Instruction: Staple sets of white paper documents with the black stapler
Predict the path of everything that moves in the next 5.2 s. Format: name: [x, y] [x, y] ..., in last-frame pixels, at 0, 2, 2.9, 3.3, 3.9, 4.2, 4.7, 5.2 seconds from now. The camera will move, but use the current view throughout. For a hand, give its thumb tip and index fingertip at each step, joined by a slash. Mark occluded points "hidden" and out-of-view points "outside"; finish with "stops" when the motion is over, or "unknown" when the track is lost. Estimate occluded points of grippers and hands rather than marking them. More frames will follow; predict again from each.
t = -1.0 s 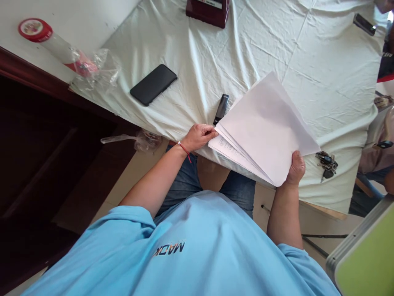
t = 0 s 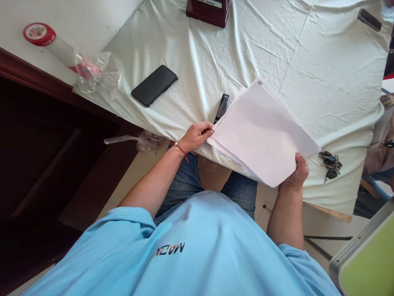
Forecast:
stack of white paper sheets: [263, 134] [277, 145] [268, 137] [252, 155] [246, 157] stops
left hand: [215, 132]/[213, 135] [234, 135]/[226, 134] [224, 127]/[217, 139] unknown

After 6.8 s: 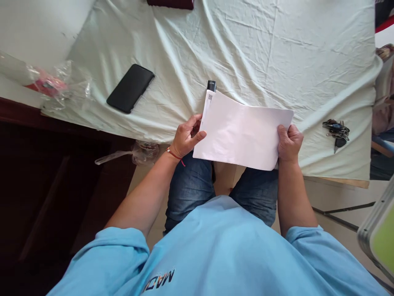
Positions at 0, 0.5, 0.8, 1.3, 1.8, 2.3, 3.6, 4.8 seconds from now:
stack of white paper sheets: [241, 133] [241, 130] [239, 130] [237, 131] [237, 135] [239, 135] [238, 131] [234, 125]
left hand: [208, 131]/[208, 120] [202, 121]/[201, 128] [200, 119]/[199, 128] [194, 122]/[193, 132] [194, 125]/[193, 134] [193, 126]/[192, 135] [197, 119]/[195, 130] [198, 110]/[190, 126]
right hand: [279, 123]/[280, 133] [280, 125]/[280, 131] [277, 126]/[278, 135] [275, 128]/[276, 142] [272, 131]/[274, 146] [272, 130]/[274, 147] [276, 126]/[275, 139] [270, 111]/[269, 123]

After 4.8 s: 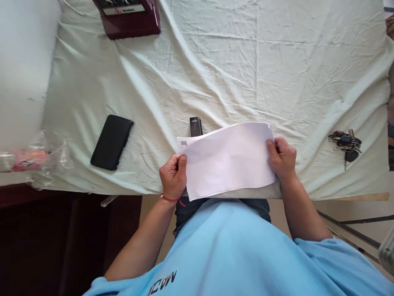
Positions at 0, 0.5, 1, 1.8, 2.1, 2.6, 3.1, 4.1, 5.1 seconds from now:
stack of white paper sheets: [229, 160] [231, 164] [239, 163] [240, 159] [241, 157] [242, 160] [241, 150] [242, 169] [235, 171]
left hand: [187, 154]/[183, 169] [190, 153]/[187, 165] [199, 162]/[189, 168] [198, 158]/[184, 170] [198, 160]/[185, 171] [200, 161]/[187, 171] [199, 158]/[185, 171] [192, 157]/[185, 170] [187, 161]/[188, 149]
right hand: [267, 140]/[268, 146] [272, 148]/[275, 156] [282, 151]/[283, 155] [280, 149]/[281, 154] [282, 149]/[279, 150] [288, 147]/[283, 146] [288, 146]/[283, 147] [280, 155]/[284, 151] [268, 155]/[273, 160]

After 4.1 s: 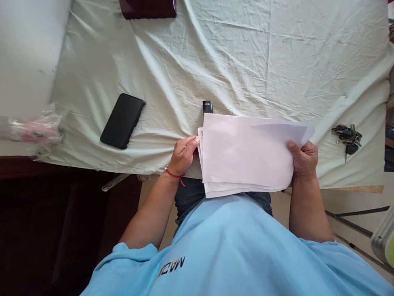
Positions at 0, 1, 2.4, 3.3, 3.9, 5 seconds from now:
stack of white paper sheets: [250, 154] [243, 155] [244, 136] [254, 155] [247, 142] [252, 157]
left hand: [203, 139]/[194, 152] [201, 140]/[198, 133] [209, 145]/[203, 142] [204, 155]/[209, 150] [203, 137]/[207, 143] [203, 133]/[206, 127]
right hand: [287, 142]/[289, 140] [276, 141]/[278, 149] [271, 149]/[282, 143] [274, 148]/[271, 145] [280, 141]/[280, 147] [284, 145]/[286, 150]

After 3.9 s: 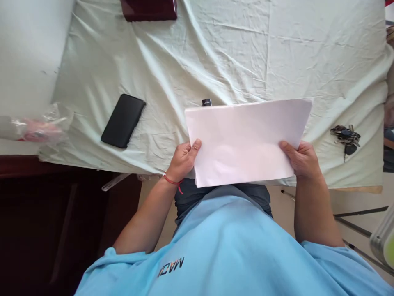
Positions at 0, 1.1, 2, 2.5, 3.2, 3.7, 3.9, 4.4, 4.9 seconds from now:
stack of white paper sheets: [246, 142] [252, 158] [257, 155] [260, 163] [236, 144] [232, 153] [230, 153] [237, 146] [243, 146]
left hand: [203, 137]/[206, 143] [203, 134]/[206, 128] [211, 133]/[217, 126] [211, 138]/[210, 120] [195, 137]/[185, 147] [186, 146]/[186, 156] [186, 146]/[186, 157] [191, 136]/[179, 153] [202, 148]/[192, 158]
right hand: [278, 142]/[279, 148] [283, 146]/[285, 150] [287, 146]/[293, 151] [292, 155]/[295, 156] [270, 139]/[276, 150] [270, 150]/[265, 155] [270, 148]/[264, 153] [277, 144]/[277, 155] [283, 146]/[284, 157]

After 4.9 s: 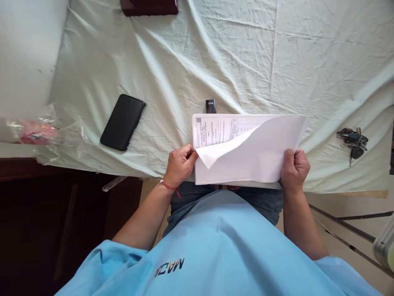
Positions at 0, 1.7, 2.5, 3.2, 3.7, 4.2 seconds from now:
left hand: [204, 151]/[193, 161] [202, 146]/[189, 156] [198, 144]/[194, 142] [200, 146]/[190, 151] [196, 143]/[189, 153] [191, 145]/[186, 131]
right hand: [287, 150]/[287, 160] [285, 149]/[288, 155] [291, 150]/[289, 147] [286, 149]/[287, 154] [288, 150]/[284, 147] [288, 151]/[283, 147]

